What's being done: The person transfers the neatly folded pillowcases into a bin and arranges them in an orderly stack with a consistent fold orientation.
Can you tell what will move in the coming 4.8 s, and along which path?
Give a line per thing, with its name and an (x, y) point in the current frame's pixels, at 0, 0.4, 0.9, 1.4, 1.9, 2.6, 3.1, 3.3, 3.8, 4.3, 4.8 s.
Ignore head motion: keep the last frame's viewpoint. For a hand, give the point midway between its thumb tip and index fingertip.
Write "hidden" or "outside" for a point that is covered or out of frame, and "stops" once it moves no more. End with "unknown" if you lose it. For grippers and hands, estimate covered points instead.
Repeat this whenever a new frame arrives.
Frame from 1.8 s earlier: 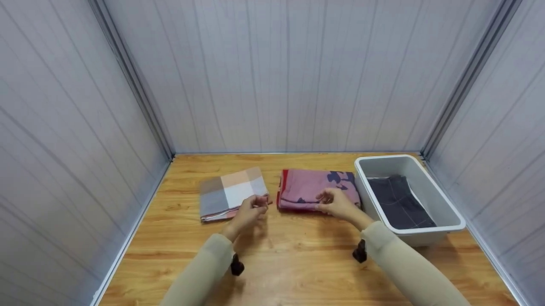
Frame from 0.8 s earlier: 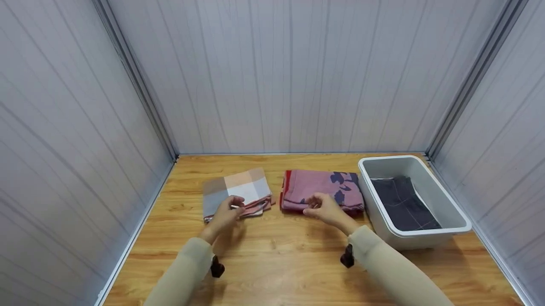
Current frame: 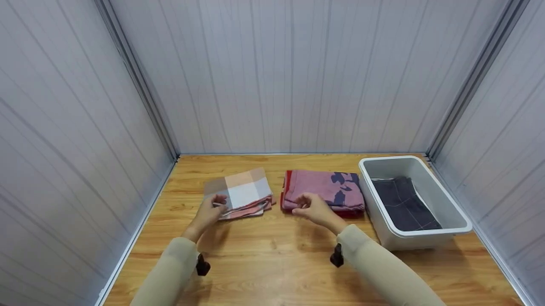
gray, peach and white checked pillowcase: (238, 194) (238, 194) (238, 194) (238, 194) (238, 194) (238, 195) (237, 196) (237, 198) (235, 207) stops
left hand: (224, 201) (217, 201) (209, 199) (205, 201) (202, 206) (202, 210) (202, 212) (202, 215) (201, 224) (198, 216) (200, 220)
right hand: (291, 205) (284, 203) (275, 200) (269, 198) (265, 203) (260, 202) (261, 210) (261, 213) (262, 217) (263, 206) (262, 208)

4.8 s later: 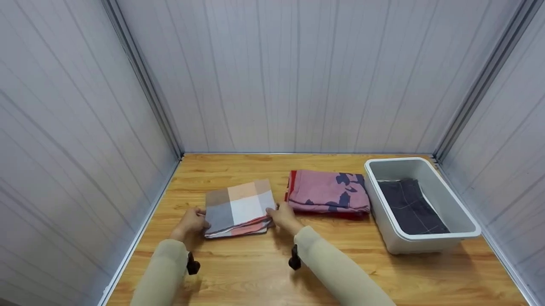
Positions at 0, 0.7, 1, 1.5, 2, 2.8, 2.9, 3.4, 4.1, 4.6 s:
gray, peach and white checked pillowcase: (240, 208) (241, 215) (241, 215) (248, 218) (260, 223) (278, 229) (278, 228) (281, 227) (282, 220) (286, 204)
left hand: (204, 219) (205, 229) (208, 222) (217, 203) (239, 197) (264, 203) (265, 205) (264, 207) (269, 194) (271, 181)
right hand: (266, 208) (265, 211) (266, 210) (272, 207) (280, 209) (298, 210) (299, 209) (302, 207) (310, 208) (315, 192)

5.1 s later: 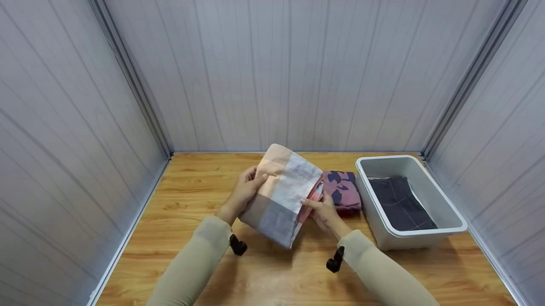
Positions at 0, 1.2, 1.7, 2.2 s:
gray, peach and white checked pillowcase: (281, 196) (284, 204) (292, 204) (300, 198)
left hand: (266, 172) (266, 192) (276, 191) (281, 183)
right hand: (301, 191) (303, 200) (307, 197) (316, 188)

